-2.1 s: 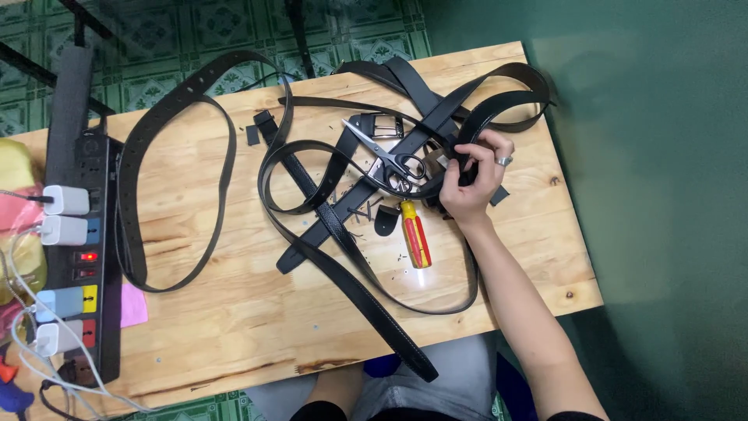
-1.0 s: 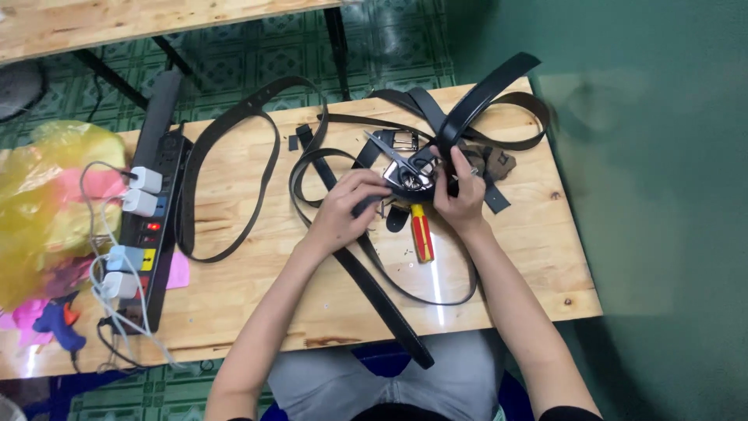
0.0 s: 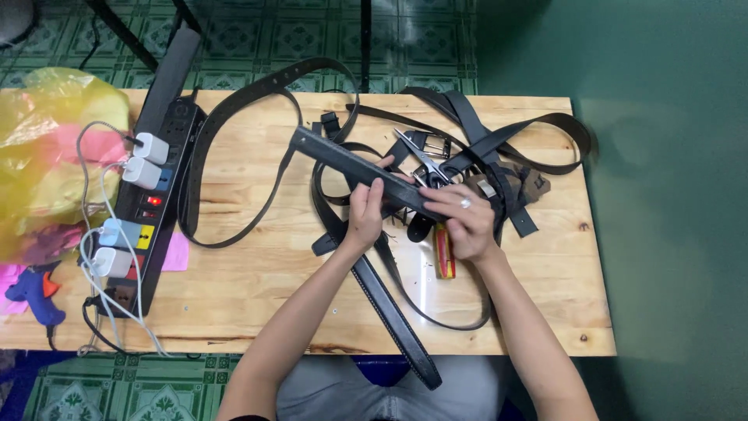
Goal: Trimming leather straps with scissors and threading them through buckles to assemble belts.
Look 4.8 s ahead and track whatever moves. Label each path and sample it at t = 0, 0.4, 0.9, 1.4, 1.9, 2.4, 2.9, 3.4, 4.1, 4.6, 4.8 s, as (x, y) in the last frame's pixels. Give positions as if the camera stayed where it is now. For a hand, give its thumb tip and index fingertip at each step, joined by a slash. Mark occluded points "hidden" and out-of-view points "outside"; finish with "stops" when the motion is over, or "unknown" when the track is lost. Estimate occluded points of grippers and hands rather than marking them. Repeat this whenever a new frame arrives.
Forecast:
black leather belt strap: (395, 189) (393, 215) (388, 217) (390, 230) (388, 233) (387, 234) (402, 237) (400, 242) stops
black-handled scissors: (428, 164) (427, 163) (437, 173) (455, 175) (463, 182) (472, 172) (457, 187) (437, 194) stops
left hand: (377, 178)/(390, 157) (378, 182)/(392, 163) (390, 191)/(407, 190) (397, 184)/(407, 165) (395, 183)/(413, 167) (400, 187)/(414, 166) (398, 184)/(405, 163) (378, 178)/(374, 146) (380, 180)/(380, 150) stops
right hand: (446, 221)/(420, 206) (438, 190)/(440, 185) (440, 194)/(445, 181) (458, 184)/(459, 176) (463, 182)/(469, 183) (474, 176)/(482, 175) (461, 185)/(468, 182) (440, 197)/(443, 194) (443, 195)/(446, 194) stops

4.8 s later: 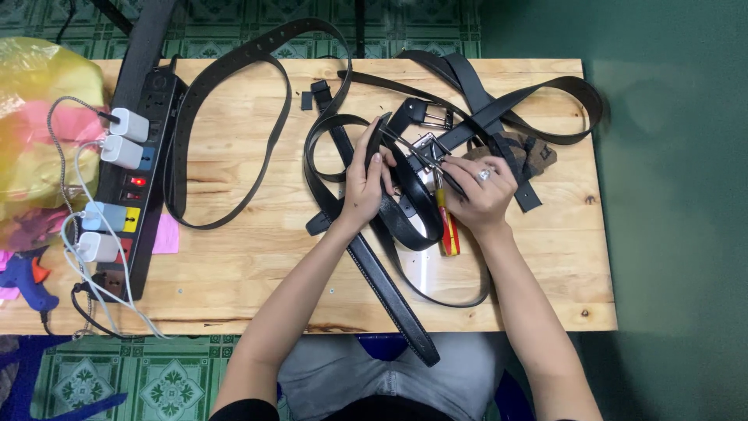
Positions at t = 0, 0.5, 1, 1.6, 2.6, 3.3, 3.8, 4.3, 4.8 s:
black-handled scissors: (434, 166) (433, 157) (438, 162) (437, 148) (434, 159) (428, 162) (432, 156) (436, 152) (452, 149)
right hand: (444, 167)/(442, 168) (450, 167)/(440, 166) (446, 167)/(440, 164) (449, 160)/(438, 160) (464, 166)/(443, 145) (451, 178)/(427, 154) (460, 168)/(440, 148) (451, 168)/(445, 163) (469, 161)/(459, 162)

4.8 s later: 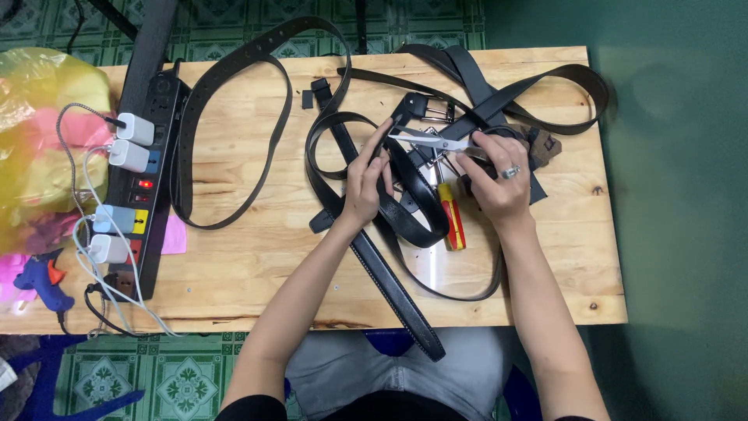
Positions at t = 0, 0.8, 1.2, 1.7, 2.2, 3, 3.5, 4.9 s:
black-handled scissors: (450, 144) (447, 146) (502, 119) (480, 115) (454, 158) (479, 136) (476, 128) (426, 149)
left hand: (377, 159)/(386, 121) (378, 156)/(389, 121) (366, 147)/(377, 121) (373, 151)/(384, 124) (375, 155)/(388, 128) (368, 148)/(387, 127) (376, 152)/(387, 123) (378, 152)/(357, 125)
right hand: (467, 155)/(458, 157) (474, 151)/(459, 160) (496, 140)/(492, 127) (497, 138)/(488, 114) (443, 166)/(466, 134) (467, 147)/(478, 130) (440, 161)/(450, 145) (444, 167)/(456, 155)

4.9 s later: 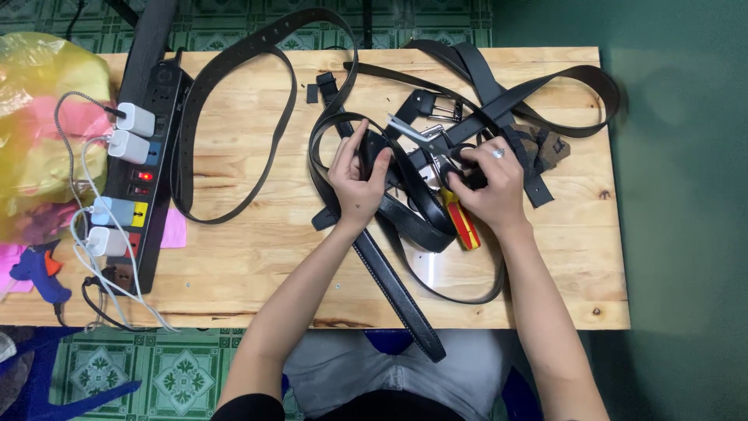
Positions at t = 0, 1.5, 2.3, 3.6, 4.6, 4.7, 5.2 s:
black leather belt strap: (409, 225) (408, 226) (407, 225) (410, 230) (418, 235) stops
black-handled scissors: (435, 149) (442, 157) (443, 155) (472, 144) (431, 151) (429, 156) (430, 174)
left hand: (386, 151)/(366, 122) (387, 148)/(352, 126) (389, 148)/(352, 128) (385, 151)/(377, 138) (367, 143)/(357, 143) stops
right hand: (452, 168)/(465, 156) (463, 170)/(476, 160) (464, 168)/(477, 158) (473, 161)/(485, 152) (445, 175)/(464, 164) (443, 176)/(462, 165) (437, 188)/(449, 173)

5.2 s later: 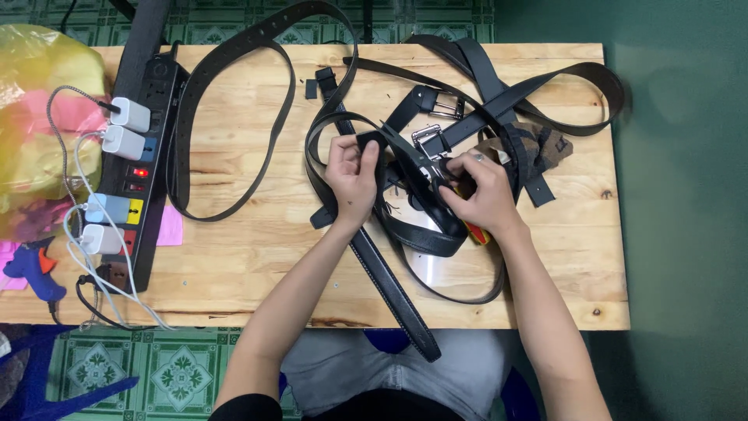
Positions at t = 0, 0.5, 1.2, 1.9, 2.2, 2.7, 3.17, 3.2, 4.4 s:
left hand: (366, 142)/(361, 141) (389, 157)/(382, 154) (404, 164)/(395, 156) (404, 166)/(395, 158) (404, 168)/(395, 158) (402, 167)/(392, 157) (405, 168)/(392, 158) (405, 168)/(393, 158) (411, 170)/(400, 162)
right hand: (438, 186)/(450, 171) (430, 197)/(441, 176) (422, 206)/(436, 178) (424, 206)/(441, 173) (418, 204)/(442, 176) (424, 203)/(442, 177) (423, 202)/(441, 179) (422, 203)/(440, 179) (427, 194)/(447, 180)

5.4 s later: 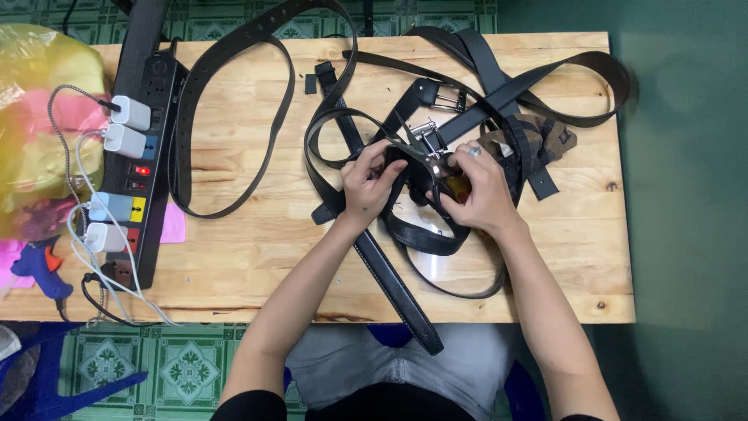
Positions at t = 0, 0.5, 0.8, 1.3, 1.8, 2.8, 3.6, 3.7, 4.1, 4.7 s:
black-handled scissors: (430, 165) (429, 165) (429, 166) (430, 163) (433, 163) (442, 154) (430, 163) stops
right hand: (429, 191)/(452, 173) (429, 199)/(449, 178) (430, 201)/(449, 180) (431, 199)/(453, 177) (434, 199)/(455, 179) (436, 183)/(456, 175) (430, 191)/(450, 178) (433, 190)/(452, 177) (444, 191)/(460, 173) (444, 193)/(458, 181)

